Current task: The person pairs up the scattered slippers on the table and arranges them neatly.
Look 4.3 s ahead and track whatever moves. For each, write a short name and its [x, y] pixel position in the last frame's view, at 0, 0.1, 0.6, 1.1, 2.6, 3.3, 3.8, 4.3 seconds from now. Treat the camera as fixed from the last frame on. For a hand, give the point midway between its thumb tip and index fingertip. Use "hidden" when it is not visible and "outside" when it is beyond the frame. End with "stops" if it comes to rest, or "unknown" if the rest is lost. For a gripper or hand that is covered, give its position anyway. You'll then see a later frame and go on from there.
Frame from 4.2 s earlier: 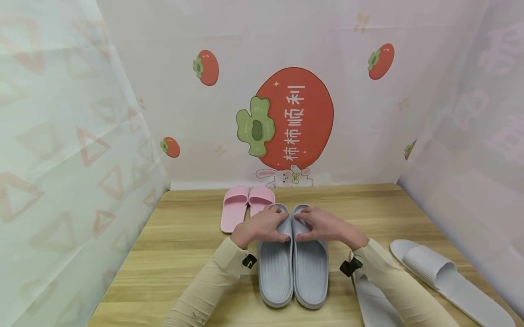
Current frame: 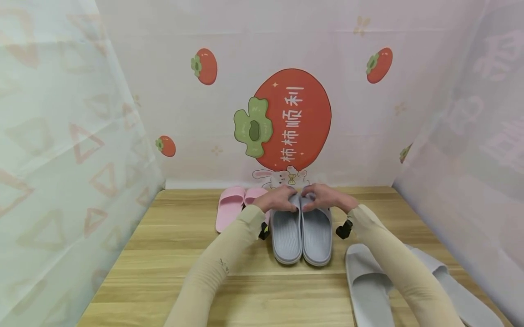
blue-gray slipper: [286, 223] [286, 222] [287, 219] [288, 217] [287, 213] stops
blue-gray slipper: [316, 223] [317, 223] [317, 219] [317, 217] [314, 214] stops
left hand: [298, 203] [298, 201] [298, 198] [298, 197] [296, 194] stops
right hand: [302, 205] [302, 204] [303, 201] [303, 199] [301, 197] [300, 195] stops

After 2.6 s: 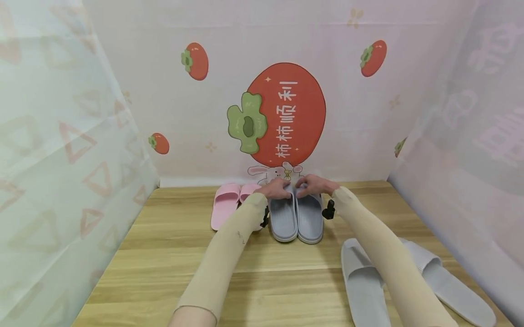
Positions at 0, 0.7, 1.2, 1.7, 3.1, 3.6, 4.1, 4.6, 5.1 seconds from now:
left hand: [291, 190] [289, 190] [288, 189] [292, 188] [292, 186] [296, 189] [301, 196] [307, 204] [316, 211]
right hand: [297, 193] [295, 190] [295, 190] [295, 189] [306, 189] [311, 193] [321, 197] [333, 203] [346, 208]

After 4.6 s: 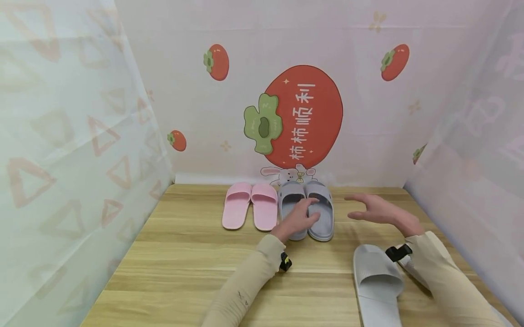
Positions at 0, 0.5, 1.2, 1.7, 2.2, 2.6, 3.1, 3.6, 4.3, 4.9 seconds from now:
left hand: [320, 207] [329, 214] [349, 224] [357, 236] [368, 248] [376, 256] [383, 265] stops
right hand: [347, 207] [360, 213] [376, 224] [385, 234] [398, 243] [402, 249] [408, 254] [412, 259] stops

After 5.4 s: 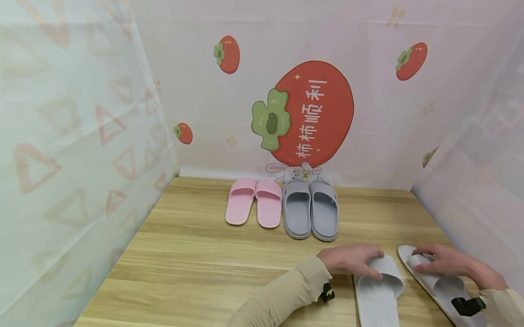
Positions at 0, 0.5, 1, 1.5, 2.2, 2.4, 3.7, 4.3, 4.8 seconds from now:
white ribbed slipper: [377, 289] [374, 285] [374, 280] [373, 275] [371, 265] [370, 263] [375, 254] [371, 248] [369, 243]
white ribbed slipper: [442, 285] [440, 282] [433, 277] [425, 272] [413, 266] [412, 265] [409, 257] [404, 250] [402, 247]
left hand: [385, 269] [383, 266] [382, 260] [380, 255] [377, 245] [377, 244] [377, 234] [373, 228] [371, 224]
right hand: [416, 262] [417, 257] [408, 251] [401, 245] [394, 237] [394, 235] [396, 225] [392, 219] [392, 216]

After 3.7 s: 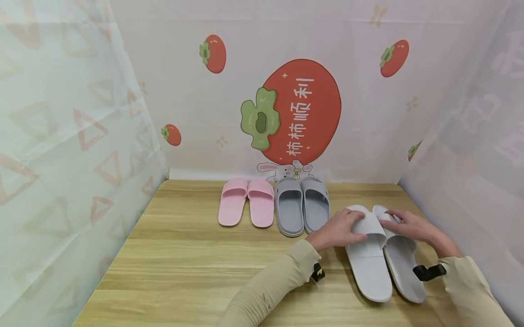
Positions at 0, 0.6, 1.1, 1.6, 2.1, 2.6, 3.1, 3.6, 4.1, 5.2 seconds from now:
white ribbed slipper: [367, 247] [363, 241] [361, 237] [359, 234] [360, 233] [357, 229] [357, 228] [356, 226] [355, 223] [351, 215]
white ribbed slipper: [399, 248] [394, 242] [392, 238] [390, 235] [391, 233] [388, 230] [388, 228] [387, 226] [384, 223] [382, 217]
left hand: [368, 228] [364, 222] [362, 219] [361, 216] [361, 214] [360, 212] [359, 210] [358, 207] [356, 204] [355, 198]
right hand: [385, 218] [382, 212] [381, 209] [381, 206] [381, 204] [379, 202] [378, 201] [377, 199] [375, 196] [374, 191]

